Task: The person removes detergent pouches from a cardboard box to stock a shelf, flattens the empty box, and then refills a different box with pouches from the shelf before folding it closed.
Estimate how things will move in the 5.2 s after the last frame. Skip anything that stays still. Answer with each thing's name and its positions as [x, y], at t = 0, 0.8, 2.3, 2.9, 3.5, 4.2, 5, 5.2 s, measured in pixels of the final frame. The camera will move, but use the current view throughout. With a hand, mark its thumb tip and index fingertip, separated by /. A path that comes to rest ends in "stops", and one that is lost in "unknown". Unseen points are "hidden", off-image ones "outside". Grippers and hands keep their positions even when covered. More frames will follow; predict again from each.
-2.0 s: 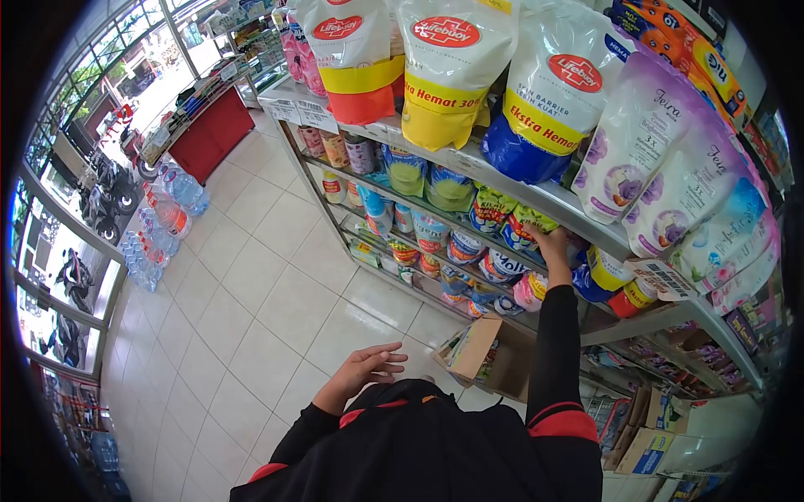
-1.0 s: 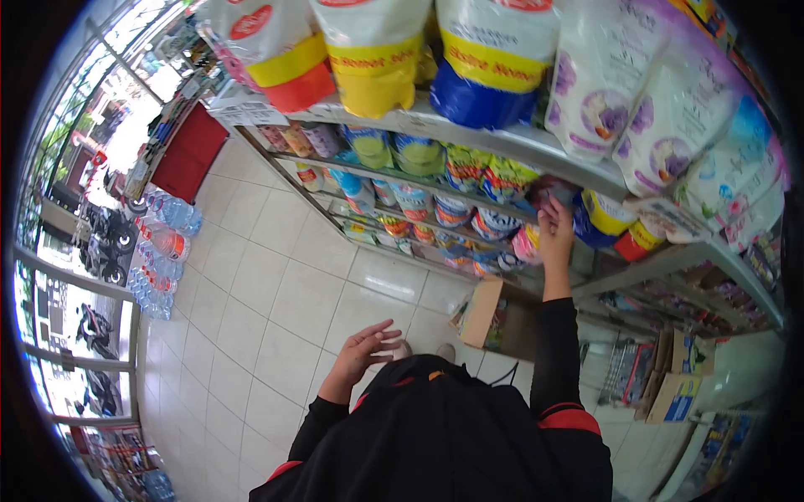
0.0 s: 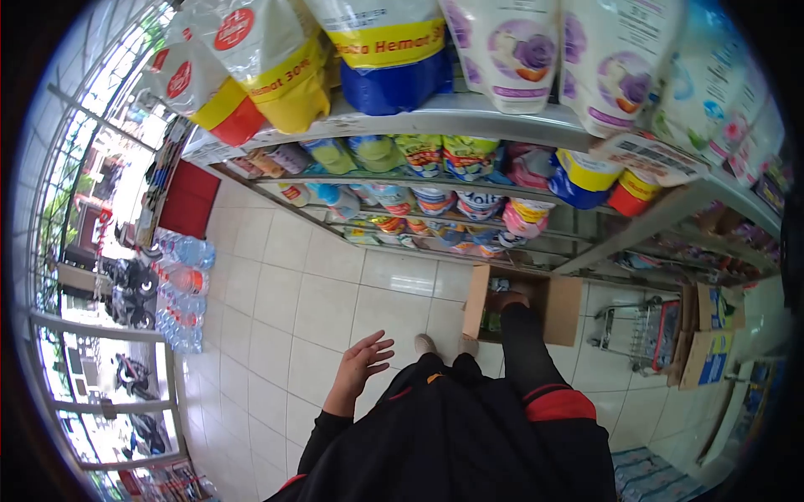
green Kilau Nipis detergent pouches: [498, 314] [504, 304] [537, 194] [525, 157] hidden hidden hidden hidden
left hand: [376, 346]/[384, 333] [427, 338]/[432, 308] [446, 230]/[439, 196] [443, 205]/[435, 177] [472, 195]/[474, 172] [472, 197]/[474, 178] stops
right hand: [491, 296]/[501, 298] [510, 301]/[516, 314] [515, 207]/[541, 187] [514, 154]/[545, 149] [528, 117]/[538, 106] [427, 48]/[432, 34] [433, 66]/[438, 57] [466, 85]/[471, 76]

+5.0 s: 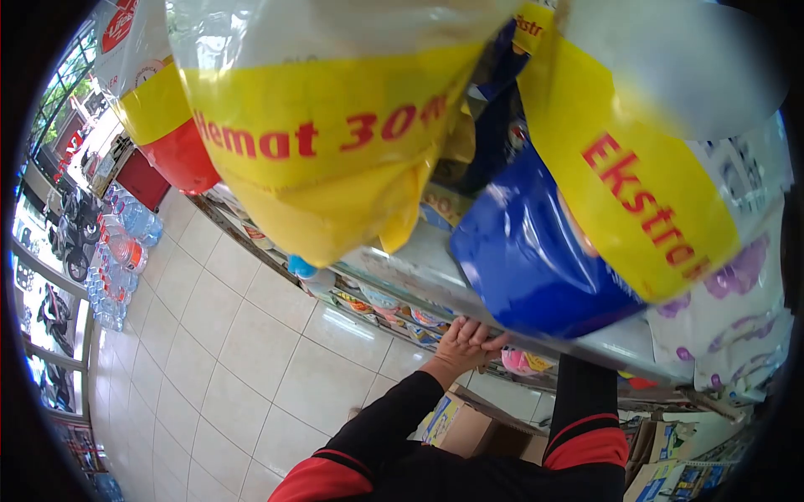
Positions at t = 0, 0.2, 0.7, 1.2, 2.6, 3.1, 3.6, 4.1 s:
green Kilau Nipis detergent pouches: hidden hidden hidden [464, 438] [524, 461] [467, 442] [510, 419] [583, 401]
left hand: [499, 346]/[507, 334] [493, 343]/[508, 333] [479, 361]/[509, 336] [478, 363]/[512, 335] [521, 458]/[535, 425] [489, 420]/[512, 430] [495, 406]/[502, 408] [520, 373]/[531, 345]
right hand: [514, 158]/[522, 146] [547, 205]/[553, 192] [521, 438]/[523, 427] [479, 434]/[490, 427] [536, 464]/[524, 451] [527, 465]/[526, 443] [517, 439]/[519, 418] [575, 400]/[600, 380]

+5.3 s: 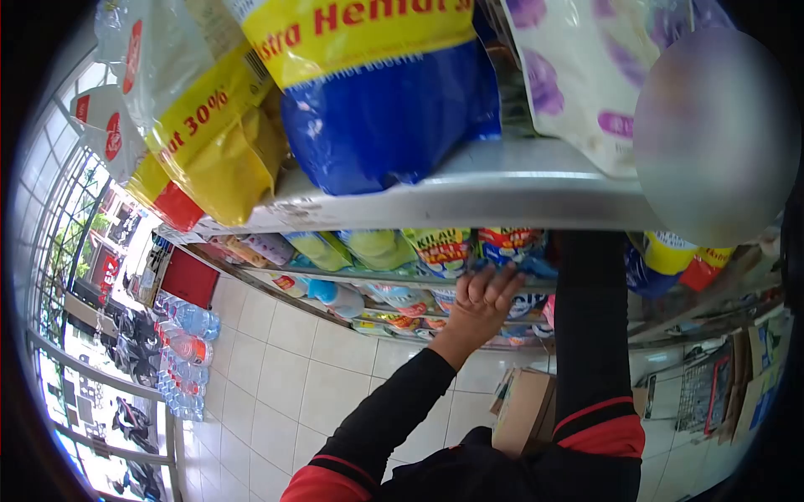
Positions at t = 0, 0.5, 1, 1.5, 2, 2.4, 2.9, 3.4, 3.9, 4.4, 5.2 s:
brown cardboard box: hidden hidden hidden [582, 439] [587, 443] [594, 459] [537, 440] [541, 432] [540, 421] [545, 420] [536, 433]
left hand: [507, 299]/[518, 275] [507, 299]/[519, 275] [512, 324]/[516, 274] [533, 463]/[506, 432] [521, 446]/[513, 414] [520, 440]/[520, 410] [478, 416]/[476, 392] [549, 453]/[579, 422] [551, 441]/[575, 397] [550, 424]/[562, 398] [567, 452]/[576, 439]
right hand: [544, 171]/[562, 148] [514, 164]/[526, 140] [540, 200]/[544, 182] [619, 437]/[638, 419] [626, 446]/[625, 445] [582, 450]/[590, 448] [529, 459]/[549, 449] [573, 436]/[586, 429] [576, 428]/[599, 422] [594, 434]/[614, 409] [596, 424]/[590, 404]

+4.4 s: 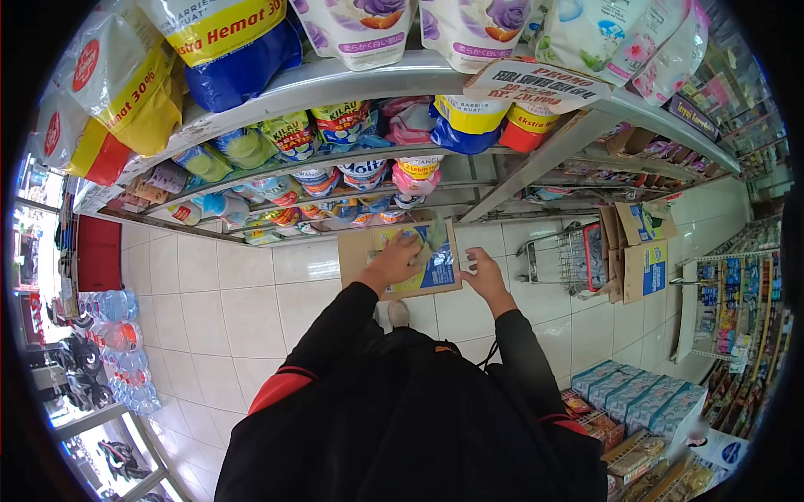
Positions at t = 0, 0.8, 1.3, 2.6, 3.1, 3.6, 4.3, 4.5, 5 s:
brown cardboard box: [402, 259] [400, 271] [396, 270] stops
left hand: [414, 268]/[419, 245] [437, 290]/[443, 280] [435, 291]/[432, 265] [427, 299]/[432, 292] [422, 299]/[430, 292] [425, 298]/[429, 288] [436, 298]/[423, 273] [434, 295]/[394, 274] [442, 288]/[392, 261]
right hand: [457, 274]/[470, 252] [456, 265]/[444, 247] [450, 276]/[450, 267] [453, 277]/[453, 274] [453, 276]/[453, 270] [445, 274]/[448, 268] [451, 273]/[450, 269] [448, 275]/[448, 272] [443, 275]/[446, 265]

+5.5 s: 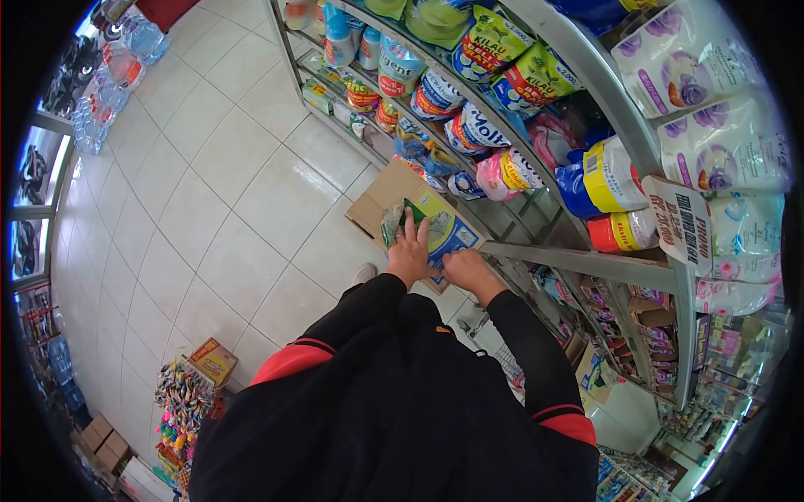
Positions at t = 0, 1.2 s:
right hand: [447, 268]/[451, 264] [479, 272]/[475, 272]

